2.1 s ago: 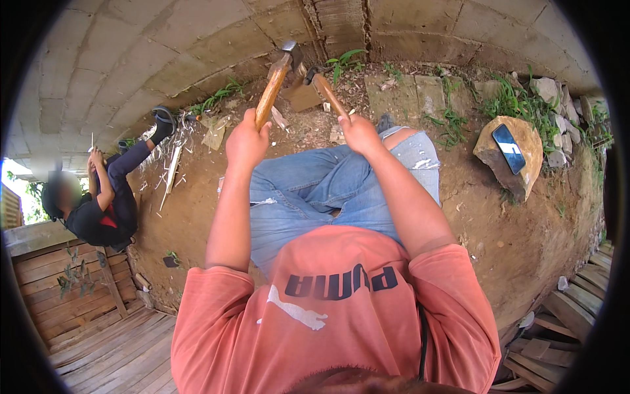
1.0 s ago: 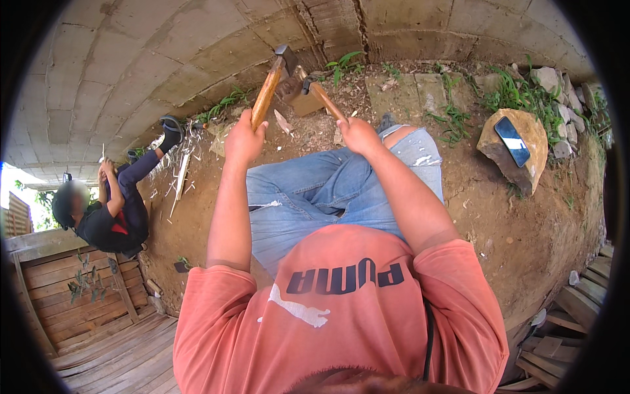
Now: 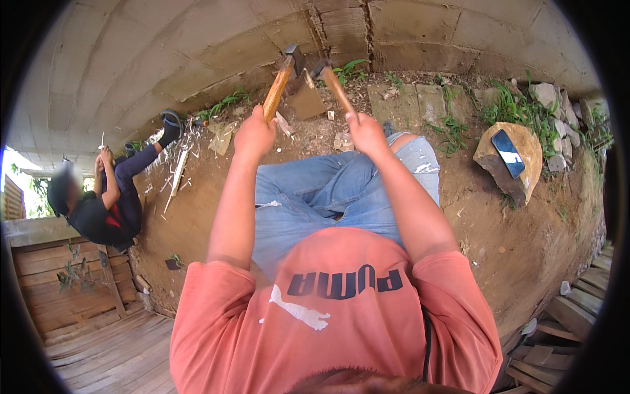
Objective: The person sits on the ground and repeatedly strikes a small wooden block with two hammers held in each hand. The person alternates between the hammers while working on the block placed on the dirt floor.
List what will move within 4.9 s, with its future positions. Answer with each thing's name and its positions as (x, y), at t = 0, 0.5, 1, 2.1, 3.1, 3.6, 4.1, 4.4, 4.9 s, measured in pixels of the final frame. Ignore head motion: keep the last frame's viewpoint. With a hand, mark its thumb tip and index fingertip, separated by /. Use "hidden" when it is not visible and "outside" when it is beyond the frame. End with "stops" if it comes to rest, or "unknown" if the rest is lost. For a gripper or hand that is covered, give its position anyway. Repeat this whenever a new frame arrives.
claw hammer with wooden handle: (337, 91) (331, 21) (325, 50) (355, 76) (339, 97) (341, 19) (325, 24) (330, 26) (330, 19)
left hand: (275, 118)/(262, 115) (280, 121)/(267, 119) (280, 121)/(268, 118) (286, 124)/(274, 124) (273, 129)/(260, 125) (274, 127)/(262, 125) (278, 125)/(267, 123) (279, 124)/(267, 120) unknown
right hand: (349, 111)/(353, 124) (340, 53)/(352, 57) (347, 63)/(361, 73) (359, 101)/(361, 114) (344, 119)/(344, 132) (343, 41)/(352, 56) (335, 63)/(350, 72) (348, 56)/(360, 67) (339, 61)/(354, 65)

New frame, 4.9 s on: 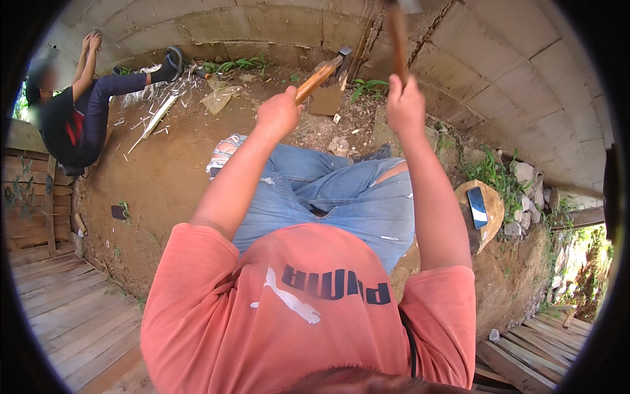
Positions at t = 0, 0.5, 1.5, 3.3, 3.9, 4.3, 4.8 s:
claw hammer with wooden handle: (399, 42) (380, 65) (388, 42) (359, 111) (378, 83) (407, 42) (427, 55)
right hand: (389, 80)/(394, 88) (383, 95)/(388, 106) (393, 78)/(397, 91) (357, 133)/(355, 144) (376, 109)/(374, 122) (399, 77)/(405, 87) (404, 82)/(406, 90)

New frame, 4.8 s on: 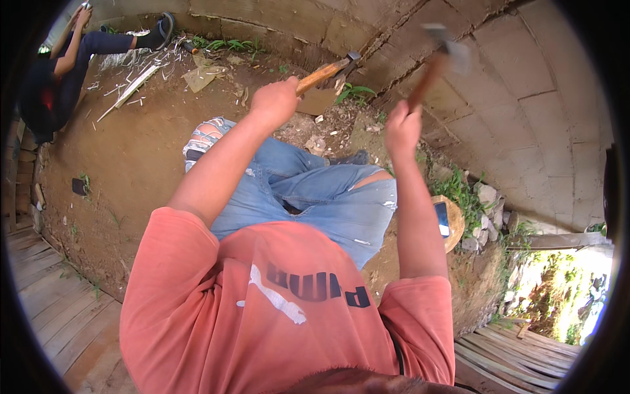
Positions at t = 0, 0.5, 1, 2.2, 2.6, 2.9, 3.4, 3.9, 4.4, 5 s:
claw hammer with wooden handle: (427, 77) (464, 69) (478, 57) (376, 85) (442, 84) (457, 44) (427, 41) (444, 41) (437, 52) (453, 57)
right hand: (401, 97)/(399, 104) (424, 89)/(421, 96) (433, 82)/(427, 88) (385, 110)/(392, 118) (408, 107)/(409, 113) (440, 83)/(433, 95) (422, 84)/(424, 97) (431, 84)/(429, 96) (420, 93)/(418, 103) (416, 93)/(415, 101)

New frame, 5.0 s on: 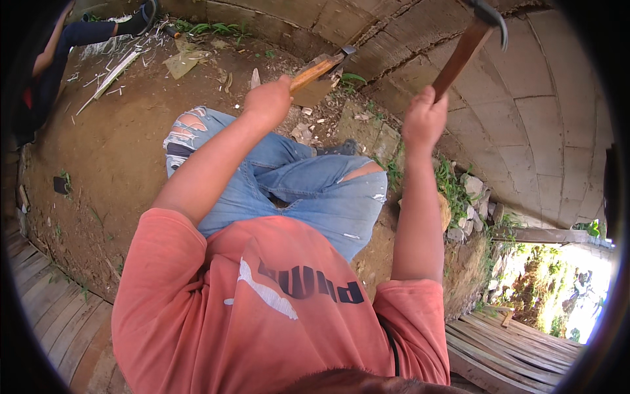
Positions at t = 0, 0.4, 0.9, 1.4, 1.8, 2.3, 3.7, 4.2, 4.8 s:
hatchet with wooden handle: (317, 70) (313, 73) (303, 74) (296, 76) (295, 77) (296, 78) hidden (294, 77) (295, 76)
claw hammer with wooden handle: (461, 55) (367, 103) (366, 101) (361, 99) (371, 112) (362, 122) (376, 121) (399, 121) (433, 152)
left hand: (289, 98)/(281, 90) (287, 102)/(277, 94) (281, 107)/(267, 99) (279, 112)/(264, 105) stops
right hand: (418, 88)/(415, 96) (357, 131)/(354, 142) (363, 128)/(349, 143) (355, 129)/(343, 136) (350, 130)/(346, 137) (352, 135)/(355, 139) (354, 134)/(348, 143) (369, 131)/(362, 147) (422, 179)/(412, 184)

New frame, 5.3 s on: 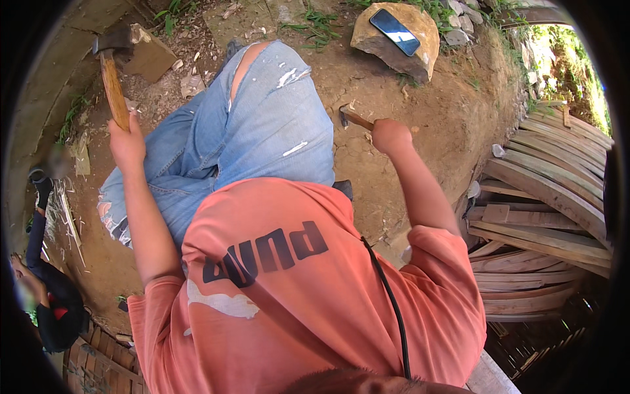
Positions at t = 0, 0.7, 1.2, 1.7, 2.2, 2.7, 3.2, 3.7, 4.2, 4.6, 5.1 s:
hatchet with wooden handle: (112, 81) (115, 83) (118, 81) (100, 84) (112, 63) (139, 54) (137, 44) (139, 40) stops
claw hammer with wooden handle: (363, 122) (388, 61) (298, 44) (255, 45) (246, 49) (244, 51) (246, 51) (245, 50) (244, 49) (243, 44) hidden
left hand: (133, 113)/(122, 120) (136, 112)/(126, 123) (138, 110)/(135, 118) (123, 111)/(122, 118) (126, 103)/(117, 108) (153, 99)/(142, 96) (161, 87)/(153, 83) (166, 77)/(158, 75) (167, 76)/(159, 73) (169, 76)/(159, 72) (170, 78)/(163, 77)
right hand: (384, 131)/(387, 131) (401, 99)/(406, 115) (318, 85)/(321, 102) (268, 82)/(272, 98) (262, 85)/(267, 101) (261, 86)/(267, 101) (261, 88)/(269, 101) (262, 87)/(270, 101) (263, 86)/(269, 101) (265, 76)/(271, 92) unknown

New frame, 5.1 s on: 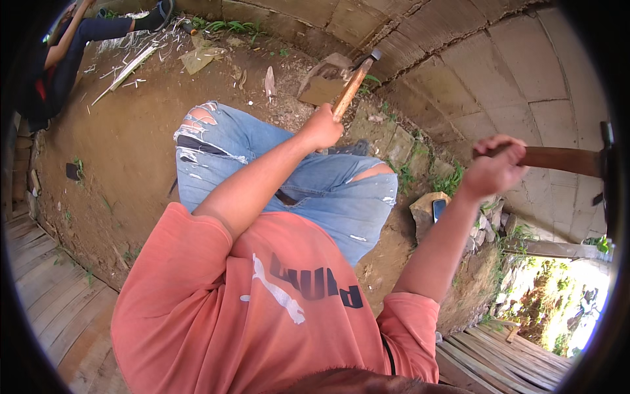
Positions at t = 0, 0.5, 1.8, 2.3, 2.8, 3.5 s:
claw hammer with wooden handle: (553, 159) (434, 69) (394, 98) (557, 121) (425, 78) (417, 72)
right hand: (514, 139)/(501, 139) (424, 99)/(419, 114) (385, 122)/(384, 135) (508, 103)/(492, 104) (418, 112)/(414, 125) (408, 105)/(401, 118)

